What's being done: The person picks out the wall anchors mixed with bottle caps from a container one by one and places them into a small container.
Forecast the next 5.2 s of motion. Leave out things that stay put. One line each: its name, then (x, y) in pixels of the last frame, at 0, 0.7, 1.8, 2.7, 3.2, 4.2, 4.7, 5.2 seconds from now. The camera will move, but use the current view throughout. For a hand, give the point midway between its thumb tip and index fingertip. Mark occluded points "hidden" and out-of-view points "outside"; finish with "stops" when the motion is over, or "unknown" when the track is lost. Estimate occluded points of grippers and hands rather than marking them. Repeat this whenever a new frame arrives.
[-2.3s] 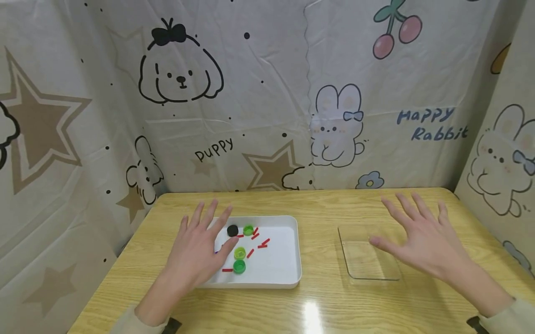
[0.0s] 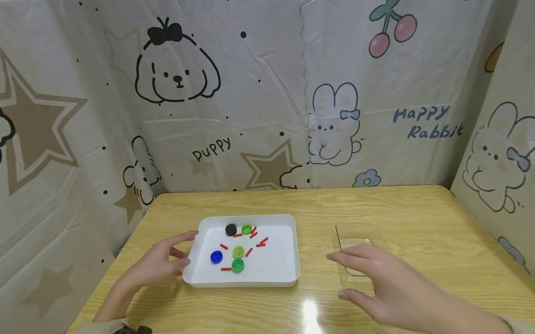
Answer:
right hand: (330, 273) (291, 244) (273, 234) (269, 236) stops

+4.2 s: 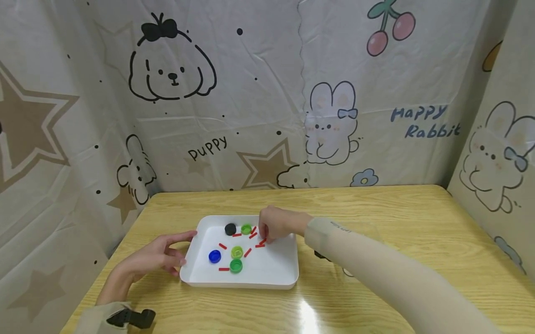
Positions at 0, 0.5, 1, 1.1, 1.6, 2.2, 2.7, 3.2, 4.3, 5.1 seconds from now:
red wall anchor: (262, 241) (264, 241) (264, 242) (264, 242) (265, 242) (268, 238) (273, 233) (286, 228) (326, 223) (353, 233)
right hand: (265, 239) (266, 238) (267, 239) (267, 239) (268, 238) (272, 235) (277, 231) (289, 228) (327, 224) (353, 232)

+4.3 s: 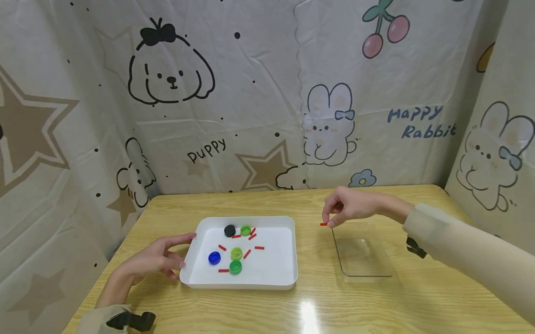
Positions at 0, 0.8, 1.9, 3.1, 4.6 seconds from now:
red wall anchor: (324, 224) (351, 232) (355, 240) (355, 261) (355, 261)
right hand: (325, 225) (351, 232) (355, 238) (335, 231) (273, 236)

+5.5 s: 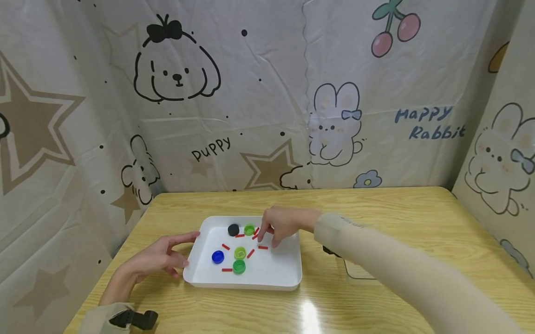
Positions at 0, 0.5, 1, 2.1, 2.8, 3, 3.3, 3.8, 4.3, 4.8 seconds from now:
red wall anchor: (262, 248) (262, 248) (262, 248) (265, 248) (265, 247) (266, 247) (264, 247) (267, 243) (276, 240) (283, 244)
right hand: (266, 243) (262, 244) (261, 245) (264, 246) (265, 246) (264, 246) (263, 246) (266, 243) (275, 240) (284, 244)

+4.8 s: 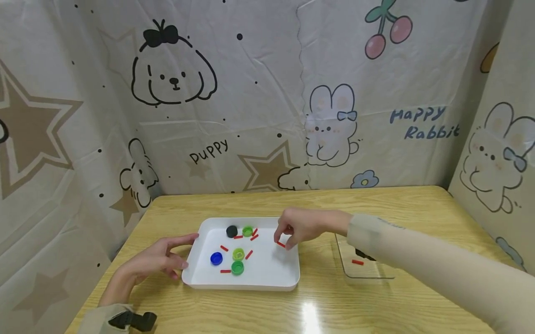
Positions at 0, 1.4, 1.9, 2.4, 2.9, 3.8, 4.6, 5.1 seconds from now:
red wall anchor: (281, 245) (322, 241) (341, 242) (351, 245) (357, 249) stops
right hand: (281, 244) (321, 241) (338, 241) (348, 246) (354, 249) (350, 247) (322, 242) (289, 243)

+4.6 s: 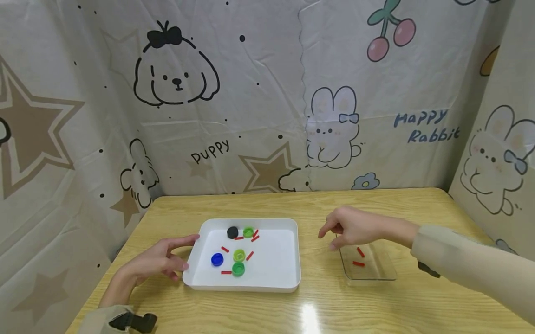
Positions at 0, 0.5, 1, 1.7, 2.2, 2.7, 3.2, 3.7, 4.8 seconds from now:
right hand: (323, 242) (290, 243) (268, 243) (254, 247) (251, 251) (251, 253) (253, 252) stops

